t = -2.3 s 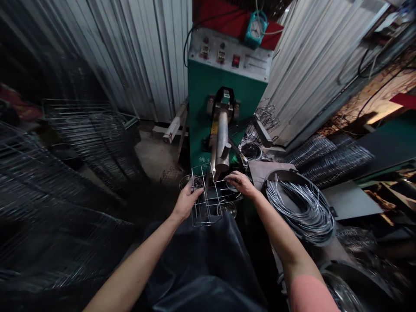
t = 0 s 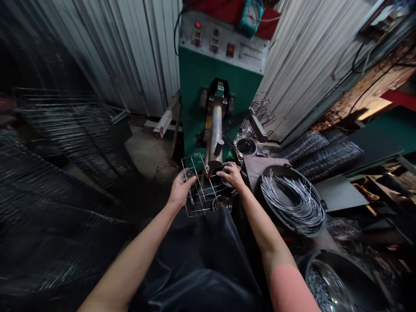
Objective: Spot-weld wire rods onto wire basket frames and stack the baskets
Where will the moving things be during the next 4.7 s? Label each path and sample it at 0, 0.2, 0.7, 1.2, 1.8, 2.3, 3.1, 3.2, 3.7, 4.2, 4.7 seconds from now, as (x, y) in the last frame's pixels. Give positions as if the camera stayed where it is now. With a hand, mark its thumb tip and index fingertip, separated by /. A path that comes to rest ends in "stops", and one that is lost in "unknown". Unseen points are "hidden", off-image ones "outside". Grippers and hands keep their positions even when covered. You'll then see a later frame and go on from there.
wire basket with curved handle rods: (200, 185) (201, 185) (194, 189) (178, 241) outside (179, 307) (181, 290) (180, 290) (182, 290) outside (197, 309)
left hand: (196, 176)/(190, 168) (197, 177)/(191, 168) (186, 187)/(183, 175) (138, 226)/(146, 208) (175, 194)/(180, 179) (136, 304)/(142, 299) outside outside outside outside/(143, 311) (192, 196)/(200, 181)
right hand: (216, 171)/(222, 175) (216, 171)/(222, 176) (217, 186)/(220, 181) (244, 228)/(240, 199) (213, 227)/(212, 221) (204, 218)/(196, 223) (220, 273)/(197, 281) (220, 284)/(196, 293) (229, 283)/(207, 277) (199, 235)/(202, 226) (238, 194)/(230, 184)

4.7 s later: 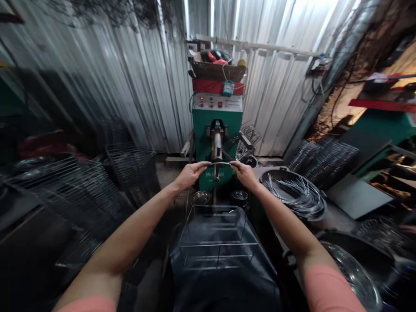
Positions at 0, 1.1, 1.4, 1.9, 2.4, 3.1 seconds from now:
left hand: (206, 169)/(209, 167) (210, 179)/(213, 180) stops
right hand: (230, 169)/(226, 167) (224, 181)/(221, 180) (223, 180)/(220, 179) (223, 180)/(220, 180) (223, 180)/(222, 181) (222, 177)/(225, 182)

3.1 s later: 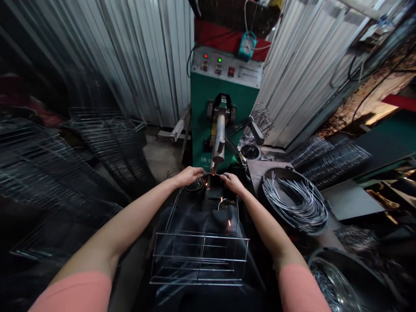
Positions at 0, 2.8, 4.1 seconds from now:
wire basket with curved handle rods: (201, 249) (169, 254) (192, 207)
left hand: (204, 175)/(206, 176) (162, 267)/(159, 268) (188, 210)/(185, 217)
right hand: (220, 175)/(223, 182) (239, 255)/(240, 255) (218, 181)/(217, 186)

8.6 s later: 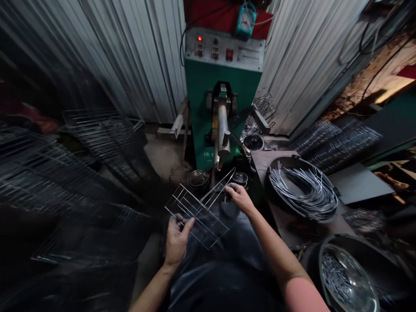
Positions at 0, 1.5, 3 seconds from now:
wire basket with curved handle rods: (198, 214) (203, 196) (199, 191)
left hand: (192, 218)/(184, 218) (198, 196)/(189, 197) (194, 190)/(184, 190)
right hand: (225, 186)/(226, 193) (224, 171)/(224, 175) (225, 169)/(224, 169)

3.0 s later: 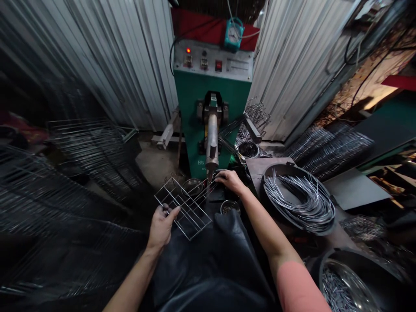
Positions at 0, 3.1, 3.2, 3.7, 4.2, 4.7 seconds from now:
wire basket with curved handle rods: (185, 207) (61, 266) (61, 271) (65, 267) stops
left hand: (180, 206)/(170, 206) (67, 277)/(74, 278) (49, 278)/(56, 277) outside outside outside
right hand: (215, 180)/(214, 180) (234, 217)/(236, 213) (234, 218)/(236, 213) (231, 216)/(233, 212) (228, 219)/(230, 215) (226, 220)/(227, 217)

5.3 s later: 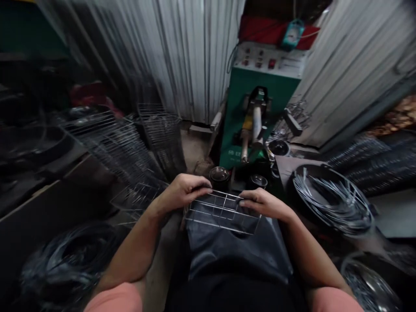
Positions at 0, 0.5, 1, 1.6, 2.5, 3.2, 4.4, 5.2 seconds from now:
rectangular wire basket frame: (222, 212) (236, 185) (244, 198) (241, 199) (240, 174) (240, 172) stops
curved wire rods: hidden hidden (325, 200) (389, 189) (267, 168) (266, 177) (262, 169) (267, 170)
left hand: (211, 188)/(212, 184) (236, 188)/(230, 180) (248, 191)/(237, 186) (244, 190)/(235, 187) (241, 167)/(237, 163) (241, 167)/(236, 163) (242, 162)/(239, 159) (242, 162)/(238, 158)
right hand: (238, 203)/(236, 204) (251, 189)/(244, 193) (310, 201)/(306, 201) (372, 174)/(369, 171) (275, 168)/(272, 169) (275, 176)/(272, 176) (268, 165)/(265, 167) (284, 181)/(280, 177)

